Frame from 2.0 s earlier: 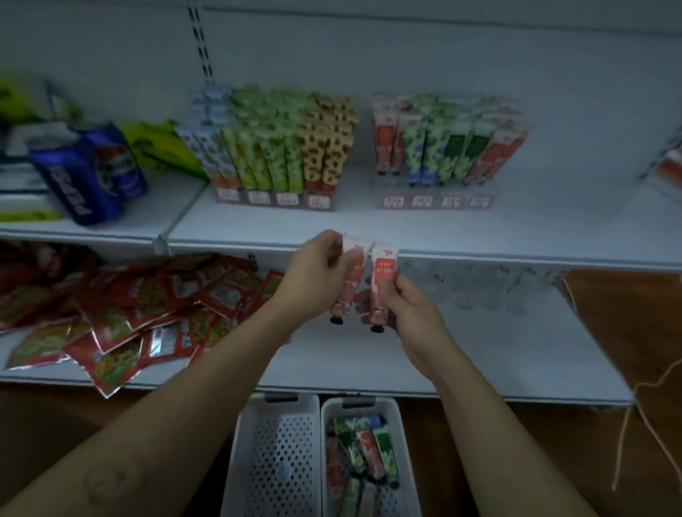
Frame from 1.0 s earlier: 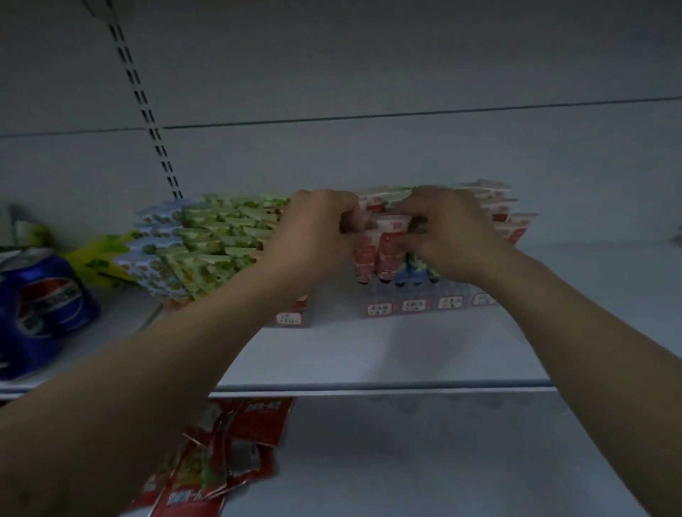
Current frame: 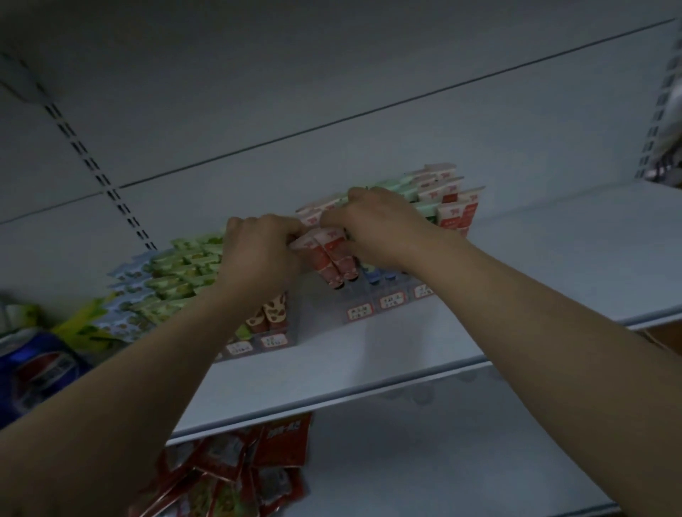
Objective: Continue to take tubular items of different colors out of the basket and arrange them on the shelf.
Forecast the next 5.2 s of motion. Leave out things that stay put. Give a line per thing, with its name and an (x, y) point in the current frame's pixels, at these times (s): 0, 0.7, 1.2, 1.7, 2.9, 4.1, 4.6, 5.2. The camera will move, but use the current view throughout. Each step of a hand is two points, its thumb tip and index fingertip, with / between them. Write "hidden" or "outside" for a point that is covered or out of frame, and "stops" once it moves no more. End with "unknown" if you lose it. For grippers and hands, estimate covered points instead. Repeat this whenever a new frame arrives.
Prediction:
left hand: (324, 242)/(312, 243) (329, 253)/(324, 253) (327, 252)/(328, 247) (327, 254)/(325, 247) (323, 255)/(324, 243) (323, 250)/(326, 240) (310, 321)/(304, 271) outside
right hand: (339, 237)/(311, 217) (355, 241)/(335, 233) (348, 253)/(351, 246) (356, 234)/(347, 233) (357, 238)/(347, 231) (359, 243)/(352, 238) (353, 314)/(346, 232) outside/(418, 515)

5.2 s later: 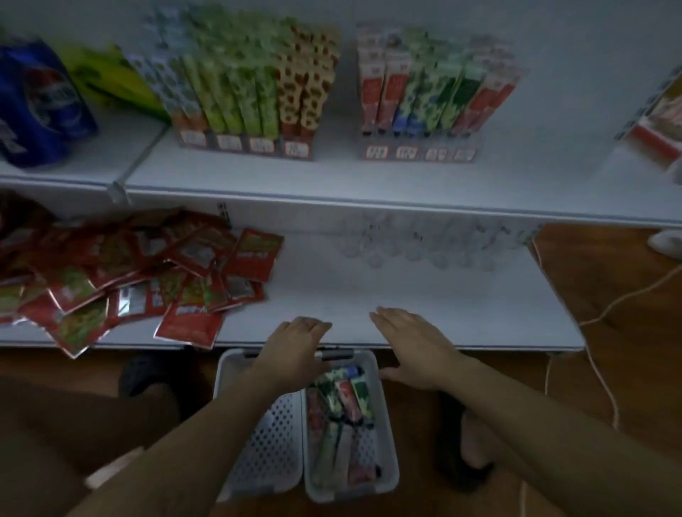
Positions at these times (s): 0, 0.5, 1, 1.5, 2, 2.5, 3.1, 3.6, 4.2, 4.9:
pink hand cream tube: (315, 414) hidden hidden hidden (332, 372) (341, 285) (371, 69) (394, 67) (392, 73) (385, 78)
pink hand cream tube: (343, 453) (344, 447) (344, 442) (344, 438) (358, 381) (364, 287) (420, 71) (425, 37) (415, 66) (413, 70)
left hand: (335, 360)/(333, 315) (322, 428)/(322, 415) (309, 445)/(310, 420) (327, 416)/(325, 409) (335, 373)/(331, 371) (353, 279)/(349, 278) (375, 88)/(367, 70) (387, 91)/(393, 71) (381, 90)/(387, 79) (373, 94)/(374, 86)
right hand: (371, 369)/(371, 305) (347, 445)/(350, 453) (341, 450)/(336, 438) (340, 441)/(337, 438) (349, 391)/(348, 384) (356, 286)/(356, 283) (390, 113)/(398, 99) (407, 86)/(416, 54) (406, 90)/(403, 74) (410, 96)/(405, 78)

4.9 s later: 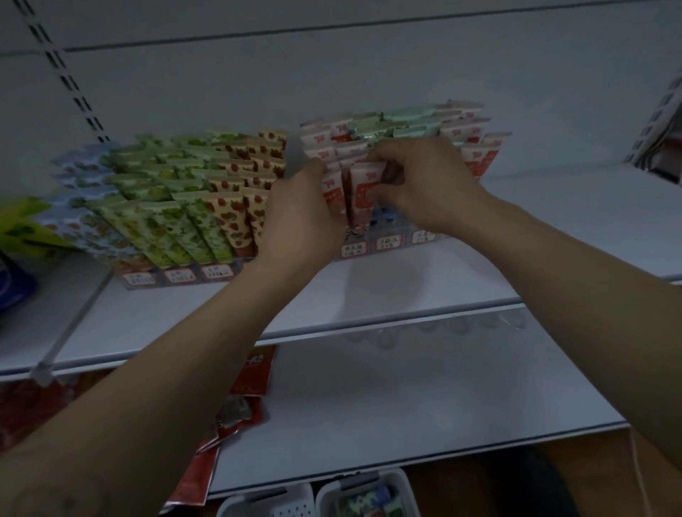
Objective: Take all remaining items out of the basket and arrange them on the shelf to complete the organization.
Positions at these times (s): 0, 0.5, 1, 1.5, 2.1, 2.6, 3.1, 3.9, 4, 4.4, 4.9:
left hand: (332, 200)/(332, 190) (333, 199)/(335, 166) (337, 200)/(332, 180) (325, 214)/(337, 184) (329, 209)/(334, 176) (324, 213)/(331, 180) (326, 210)/(343, 191) (328, 214)/(328, 201) (339, 224)/(322, 210) (365, 390)/(359, 338) outside/(332, 513)
right hand: (375, 192)/(366, 174) (372, 184)/(371, 182) (382, 182)/(352, 156) (400, 183)/(372, 178) (373, 205)/(369, 191) (373, 201)/(376, 196) (384, 202)/(379, 202) (365, 207)/(372, 164) (366, 209)/(375, 154) (382, 379)/(385, 313) outside

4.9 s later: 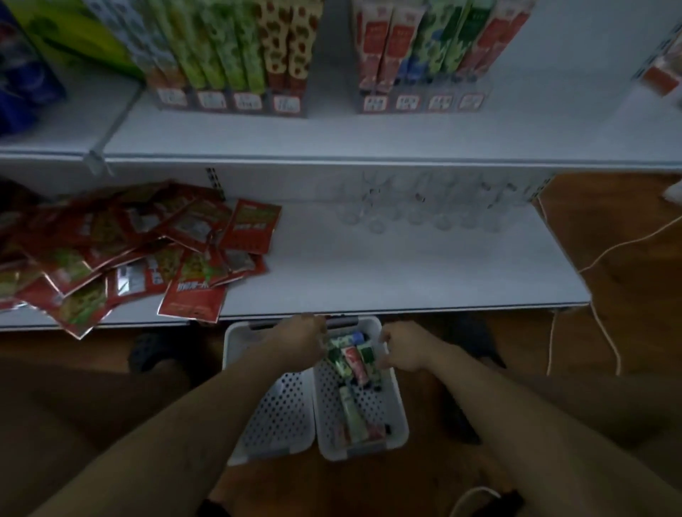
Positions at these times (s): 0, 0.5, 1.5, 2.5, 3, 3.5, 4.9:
green and blue patterned tube: (353, 414) (353, 414) hidden (345, 254) (346, 277) (321, 313) (338, 263)
green and blue patterned tube: (346, 340) (346, 340) (346, 340) (346, 340) (346, 340) (346, 340) (376, 269)
green tube with dark label: (369, 362) (369, 362) (362, 363) (378, 262) (359, 364) (346, 409) (346, 409)
left hand: (328, 346)/(324, 326) (336, 399)/(341, 390) (338, 391)/(337, 388) (346, 241)/(354, 258) (344, 268)/(349, 276) (328, 310)/(327, 324) (344, 266)/(339, 265)
right hand: (378, 363)/(384, 344) (373, 399)/(365, 390) (361, 379)/(359, 378) (371, 258)/(368, 258) (357, 363)/(359, 357) (354, 364)/(354, 365) (364, 275)/(366, 284)

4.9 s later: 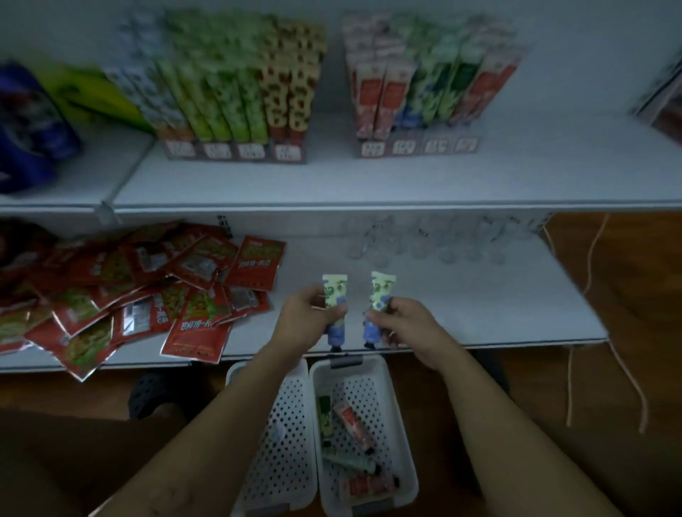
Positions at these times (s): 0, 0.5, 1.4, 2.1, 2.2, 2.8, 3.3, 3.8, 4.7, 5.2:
green and blue patterned tube: (336, 309) (395, 120) (422, 90) (417, 96) stops
green and blue patterned tube: (377, 308) (458, 117) (447, 84) (439, 94) (439, 94) (432, 95) (429, 99) (428, 101) (434, 96) (434, 96)
left hand: (345, 305)/(340, 304) (426, 112)/(397, 104) (433, 92)/(433, 69) (427, 96)/(428, 74) (423, 103)/(424, 82) (414, 96)/(415, 75) (420, 83)/(415, 62) (413, 75)/(415, 68) (344, 383)/(345, 362) (323, 429)/(329, 406)
right hand: (365, 314)/(368, 323) (440, 135)/(449, 135) (436, 91)/(449, 67) (429, 97)/(432, 80) (430, 97)/(437, 87) (423, 105)/(426, 78) (429, 93)/(435, 70) (426, 89)/(429, 67) (372, 380)/(377, 368) (351, 455)/(353, 451)

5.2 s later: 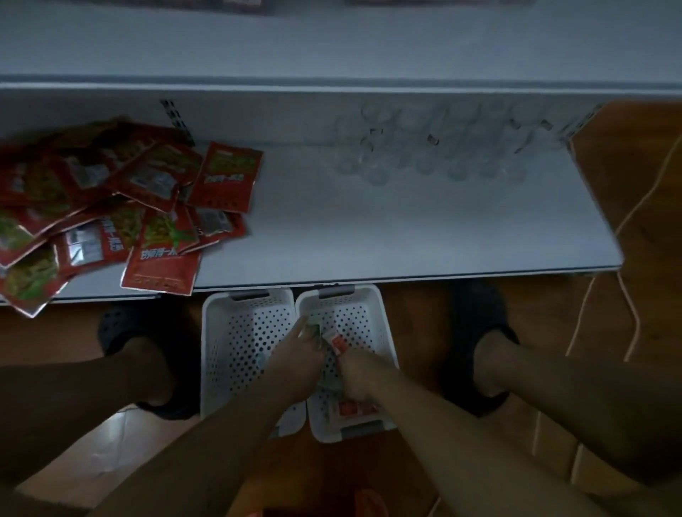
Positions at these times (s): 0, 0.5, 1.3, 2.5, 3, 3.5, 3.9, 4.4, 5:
green tube with dark label: (331, 384) (341, 362) (355, 328) outside outside outside outside outside outside
green tube with dark label: (314, 333) (323, 335) (330, 303) outside outside outside outside outside outside
left hand: (311, 364)/(318, 339) (327, 362)/(330, 339) (341, 328)/(337, 320) outside outside outside outside outside outside
right hand: (341, 387)/(344, 382) (350, 384)/(355, 376) (355, 349)/(351, 351) outside outside outside outside outside outside

